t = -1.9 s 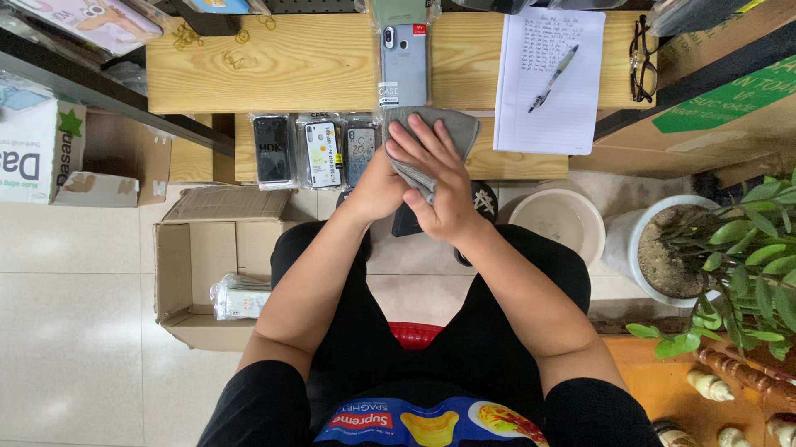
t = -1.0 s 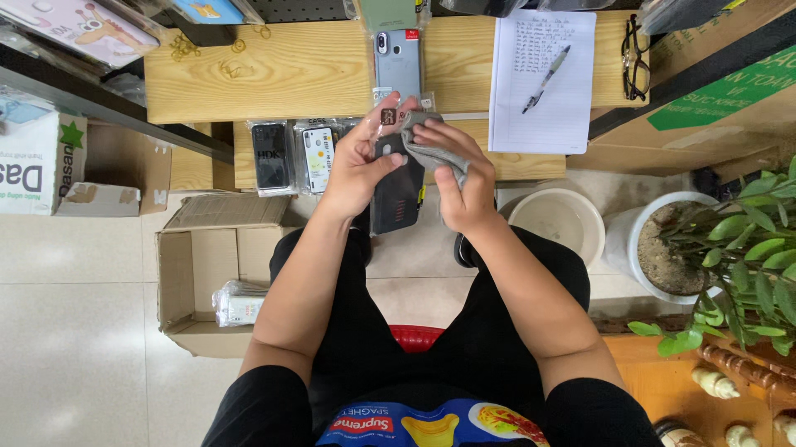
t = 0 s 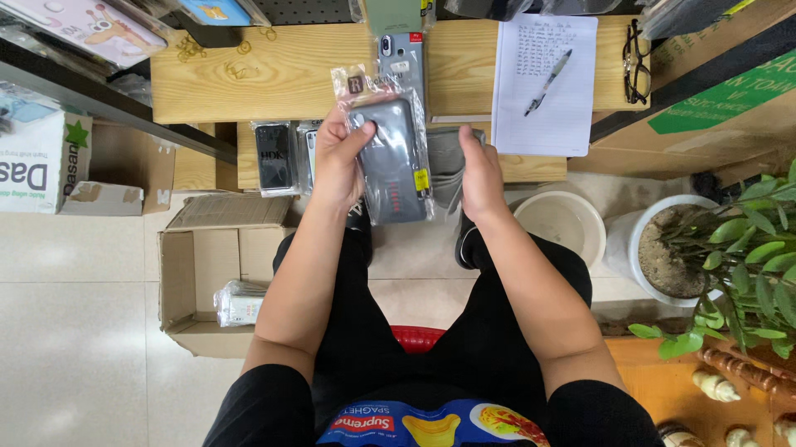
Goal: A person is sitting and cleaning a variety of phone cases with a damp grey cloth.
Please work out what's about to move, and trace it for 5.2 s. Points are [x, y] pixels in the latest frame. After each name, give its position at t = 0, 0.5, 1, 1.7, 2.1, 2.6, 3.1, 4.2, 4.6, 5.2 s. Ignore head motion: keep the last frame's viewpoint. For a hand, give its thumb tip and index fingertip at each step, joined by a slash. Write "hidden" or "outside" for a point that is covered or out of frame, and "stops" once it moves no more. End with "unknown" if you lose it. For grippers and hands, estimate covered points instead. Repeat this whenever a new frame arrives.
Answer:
grey cloth: [448, 168] [431, 169] [477, 131] [423, 149] [476, 118] [450, 150] [454, 125] [411, 148] [460, 116] [430, 156]
black phone case in clear plastic bag: [389, 159] [394, 153] [381, 133] [428, 137] [446, 186] [370, 99] [422, 137] [420, 108] [439, 175] [389, 106]
left hand: [376, 127]/[366, 92] [381, 123]/[376, 115] [369, 123]/[367, 104] [387, 131]/[432, 122] [450, 197]/[461, 155] [347, 111]/[342, 88] [399, 145]/[405, 119] [382, 128]/[428, 116] [440, 169]/[451, 147] [374, 114]/[371, 84]
right hand: [468, 133]/[470, 150] [452, 134]/[437, 140] [500, 133]/[473, 104] [390, 186]/[392, 139] [470, 132]/[476, 88] [452, 157]/[450, 128] [448, 151]/[443, 109] [390, 180]/[394, 132] [450, 141]/[461, 90] [435, 187]/[416, 132]

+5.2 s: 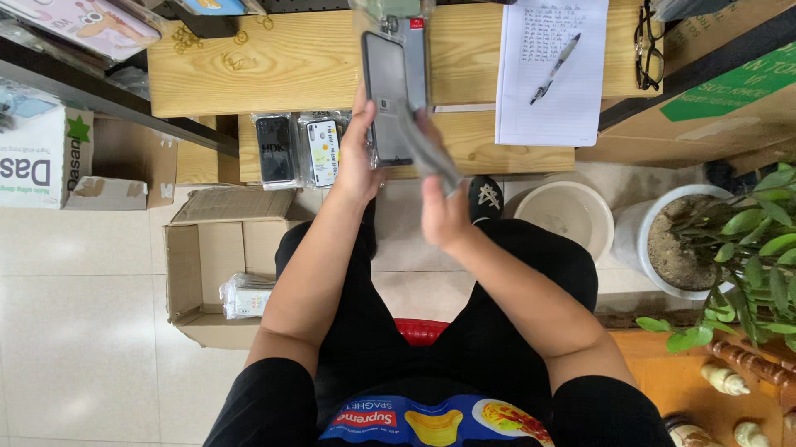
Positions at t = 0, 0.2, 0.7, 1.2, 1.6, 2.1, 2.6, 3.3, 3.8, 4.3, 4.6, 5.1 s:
grey cloth: [429, 149] [385, 183] [434, 138] [488, 107] [431, 150] [441, 134] [487, 106] [387, 208] [417, 177] [465, 135] [437, 138] [418, 151]
black phone case in clear plastic bag: [388, 97] [387, 92] [433, 97] [458, 150] [385, 90] [444, 102] [446, 171] [363, 114] [400, 119] [436, 173] [427, 175] [423, 168]
left hand: [372, 106]/[369, 74] [347, 99]/[360, 73] [417, 144]/[428, 114] [455, 169]/[457, 124] [344, 102]/[404, 84] [421, 144]/[446, 127] [438, 158]/[459, 149] [347, 96]/[358, 74] [392, 122]/[385, 75] [433, 151]/[439, 109] [430, 164]/[443, 135] [411, 158]/[424, 127]
right hand: [434, 181]/[414, 124] [384, 215]/[371, 167] [441, 169]/[439, 112] [517, 126]/[481, 100] [434, 189]/[420, 133] [431, 171]/[438, 104] [479, 130]/[484, 77] [387, 237]/[370, 187] [422, 204]/[406, 147] [497, 159]/[452, 96] [455, 176]/[419, 121] [408, 195]/[392, 142]

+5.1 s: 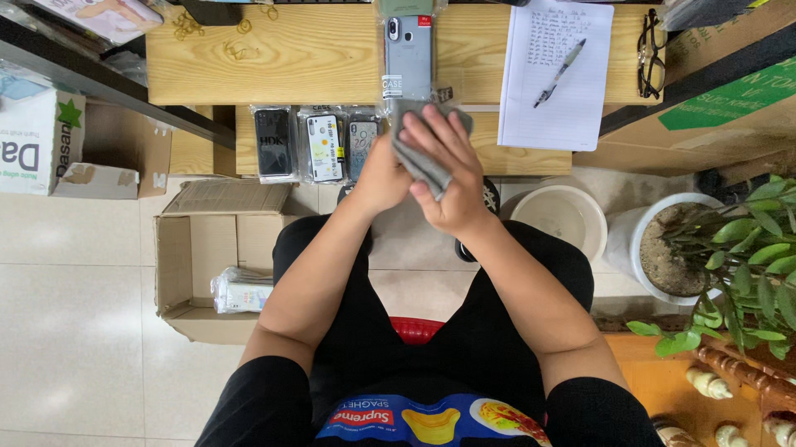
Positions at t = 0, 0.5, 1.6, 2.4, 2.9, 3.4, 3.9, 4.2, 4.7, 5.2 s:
grey cloth: [427, 149] [459, 125] [452, 119] [427, 139] [463, 129] [443, 134] [452, 150] [458, 147] [498, 115] [436, 151]
black phone case in clear plastic bag: [427, 167] [423, 159] [423, 165] [430, 160] [434, 156] [420, 198] [424, 179] [426, 167] [423, 170] [418, 200]
left hand: [416, 155]/[432, 126] [425, 157]/[430, 120] [425, 171]/[435, 132] [432, 158]/[446, 146] [431, 183]/[466, 151] [433, 179]/[453, 140] [424, 184]/[436, 188] [433, 178]/[435, 191] [418, 168]/[430, 104] [429, 180]/[442, 140]
right hand: [415, 193]/[400, 139] [461, 146]/[449, 108] [445, 137]/[449, 98] [406, 181]/[408, 123] [475, 114]/[453, 121] [412, 186]/[403, 128] [405, 194]/[396, 158] [446, 173]/[437, 132] [500, 145]/[497, 90] [425, 208]/[397, 154]

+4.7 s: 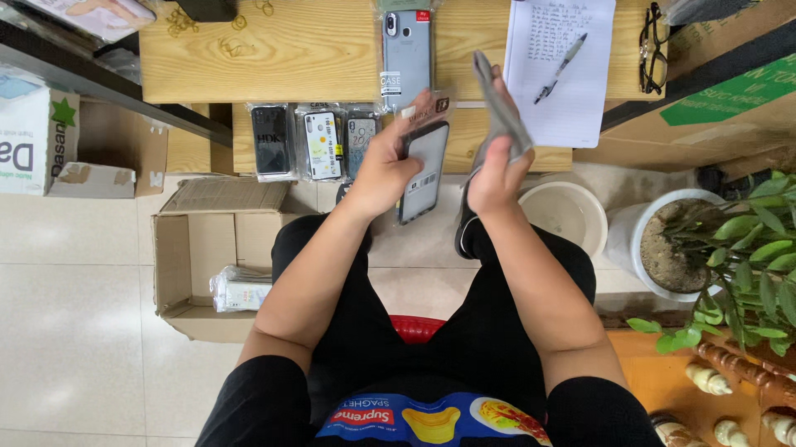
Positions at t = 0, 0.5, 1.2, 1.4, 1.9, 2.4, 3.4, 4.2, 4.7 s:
grey cloth: [500, 114] [437, 151] [469, 139] [472, 132] [443, 134] [473, 119] [462, 139] [441, 150] [499, 104]
black phone case in clear plastic bag: [423, 169] [419, 201] [421, 178] [405, 156] [429, 187] [422, 181] [399, 181] [401, 160] [443, 161]
left hand: [418, 167]/[430, 102] [429, 180]/[442, 139] [416, 175]/[421, 100] [394, 163]/[398, 84] [423, 182]/[437, 107] [418, 167]/[429, 104] [405, 146]/[409, 97] [388, 108]/[399, 103] [433, 157]/[444, 101]
right hand: [503, 145]/[499, 89] [426, 209]/[397, 154] [474, 150]/[444, 121] [507, 124]/[508, 94] [438, 145]/[447, 98] [491, 108]/[481, 103] [470, 138]/[449, 111] [436, 169]/[427, 129] [514, 112]/[506, 84]

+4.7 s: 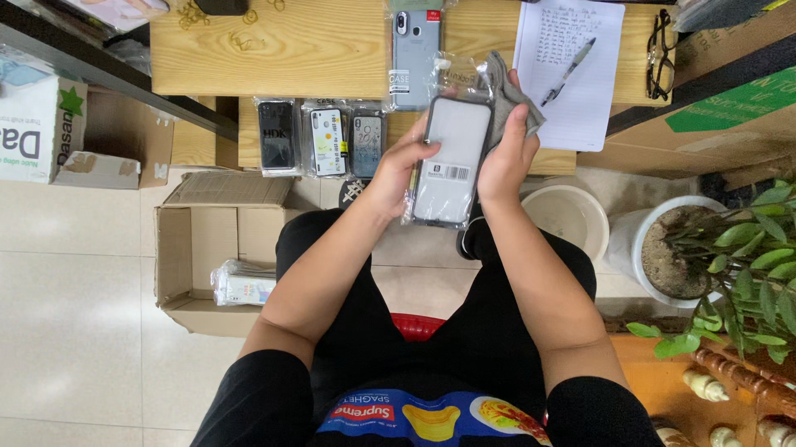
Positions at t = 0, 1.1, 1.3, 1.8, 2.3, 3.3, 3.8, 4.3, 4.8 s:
grey cloth: [507, 104] [468, 116] [500, 101] [512, 99] [472, 114] [458, 152] [507, 117] [508, 116] [468, 122]
black phone case in clear plastic bag: [450, 159] [448, 175] [470, 184] [468, 157] [447, 161] [356, 78] [419, 56] [424, 53] [436, 43]
left hand: [441, 155]/[453, 100] [440, 147]/[459, 132] [463, 165]/[476, 141] [455, 147]/[453, 111] [445, 141]/[458, 114] [346, 96]/[341, 77] [403, 63]/[403, 40] [425, 83]/[406, 50] [451, 112]/[458, 111]
right hand: [522, 113]/[515, 85] [456, 133]/[468, 80] [502, 113]/[505, 64] [547, 99]/[523, 88] [454, 157]/[454, 97] [461, 128]/[484, 167] [551, 87]/[544, 76] [558, 86]/[550, 86] [490, 125]/[474, 108]

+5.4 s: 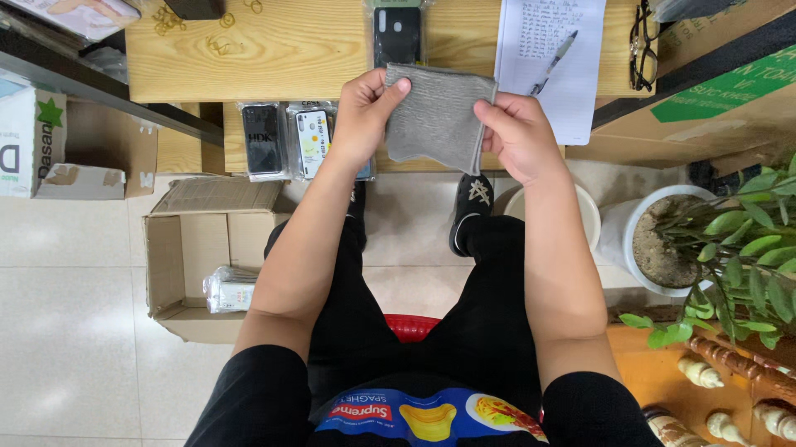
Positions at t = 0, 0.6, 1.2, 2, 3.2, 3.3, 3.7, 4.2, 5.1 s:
grey cloth: [438, 117] [446, 111] [451, 115] [438, 92] [434, 85] [433, 88] [433, 93] [435, 94] [494, 164]
left hand: [406, 86]/[375, 111] [453, 136]/[450, 107] [447, 139]/[449, 110] [330, 85]/[347, 54] [334, 59]/[331, 72] [335, 61]/[335, 59] [318, 57]/[319, 94] [325, 61]/[328, 81] [450, 129]/[460, 129]
right hand: [477, 113]/[497, 134] [451, 120]/[451, 105] [456, 120]/[465, 92] [546, 93]/[544, 73] [535, 86]/[548, 110] [534, 86]/[546, 108] [546, 78]/[569, 117] [555, 75]/[563, 105] [507, 78]/[495, 91]

